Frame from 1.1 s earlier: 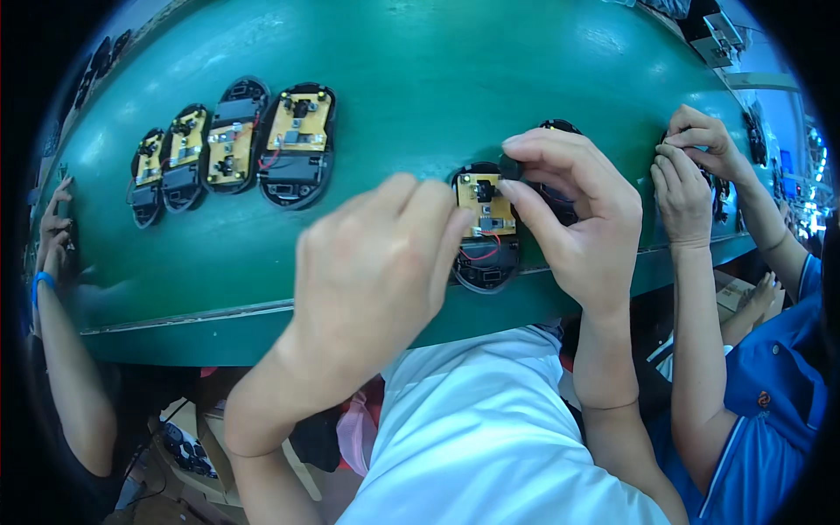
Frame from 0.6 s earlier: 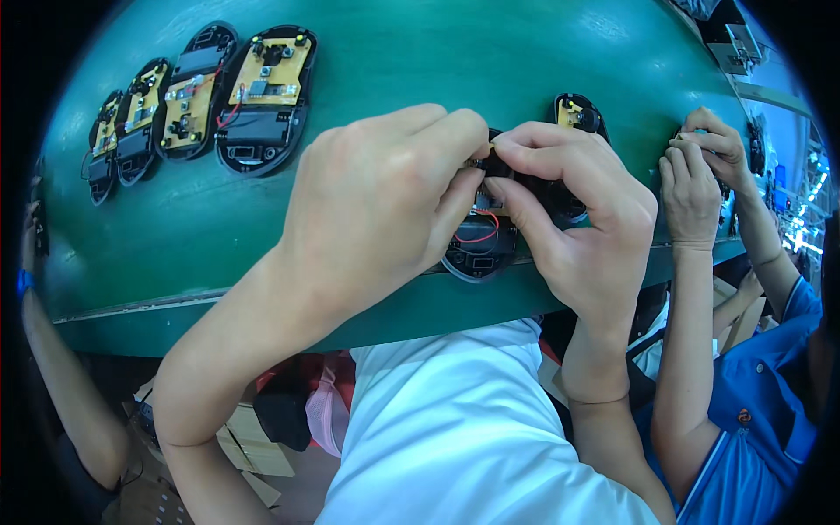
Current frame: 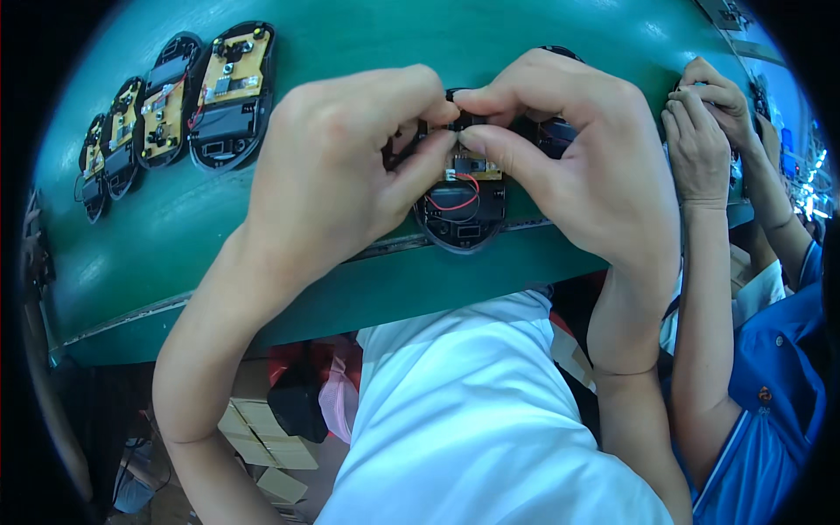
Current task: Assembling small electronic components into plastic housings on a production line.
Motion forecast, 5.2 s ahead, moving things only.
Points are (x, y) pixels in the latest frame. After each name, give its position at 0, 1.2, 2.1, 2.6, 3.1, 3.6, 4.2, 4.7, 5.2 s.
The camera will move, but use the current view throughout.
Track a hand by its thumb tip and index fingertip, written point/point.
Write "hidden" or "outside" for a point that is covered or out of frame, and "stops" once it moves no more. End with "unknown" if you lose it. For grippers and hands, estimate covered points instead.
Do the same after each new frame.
black mouse base with yellow circuit board: (461, 177) (535, 71) stops
black mouse base with yellow circuit board: (231, 96) (231, 96) (263, 89) (355, 140) (374, 158) (392, 175) (392, 189) (408, 191) (412, 184)
small black scroll wheel: (463, 122) (520, 42) hidden hidden hidden hidden hidden hidden hidden
small black scroll wheel: hidden hidden (433, 105) (381, 84) (385, 105) (392, 124) (381, 133) (398, 127) (388, 127)
left hand: (439, 133)/(431, 118) (313, 65)/(425, 115) (266, 161)/(249, 118) (329, 128)/(314, 78) (352, 166)/(338, 105) (365, 172)/(352, 127) (361, 155)/(356, 122) (368, 148)/(353, 138) (377, 146)/(361, 124)
right hand: (492, 137)/(485, 97) (468, 217)/(456, 139) (426, 138)/(406, 71) (395, 107)/(383, 58) (400, 121)/(391, 81) (407, 150)/(393, 98) (412, 146)/(388, 113) (419, 137)/(399, 98) (392, 112)/(416, 102)

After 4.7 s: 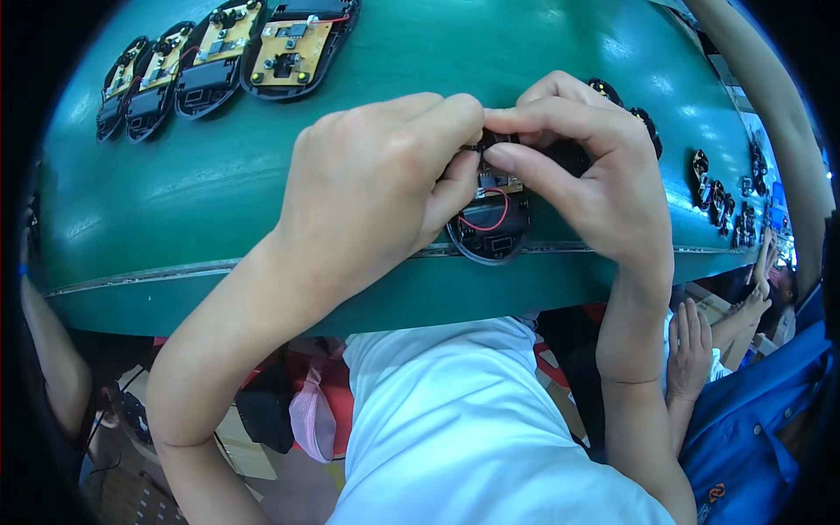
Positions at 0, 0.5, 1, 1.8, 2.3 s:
black mouse base with yellow circuit board: (490, 197) (492, 192) (479, 160) (479, 160) hidden
small black scroll wheel: (488, 140) (481, 139) (492, 116) hidden hidden
left hand: (460, 152)/(456, 138) (467, 152)/(462, 129) (422, 72)/(437, 75) (359, 43)/(478, 126) (355, 168)/(352, 119)
right hand: (504, 153)/(495, 116) (494, 126)/(504, 124) (512, 149)/(503, 92) (430, 205)/(441, 170) (581, 114)/(530, 78)

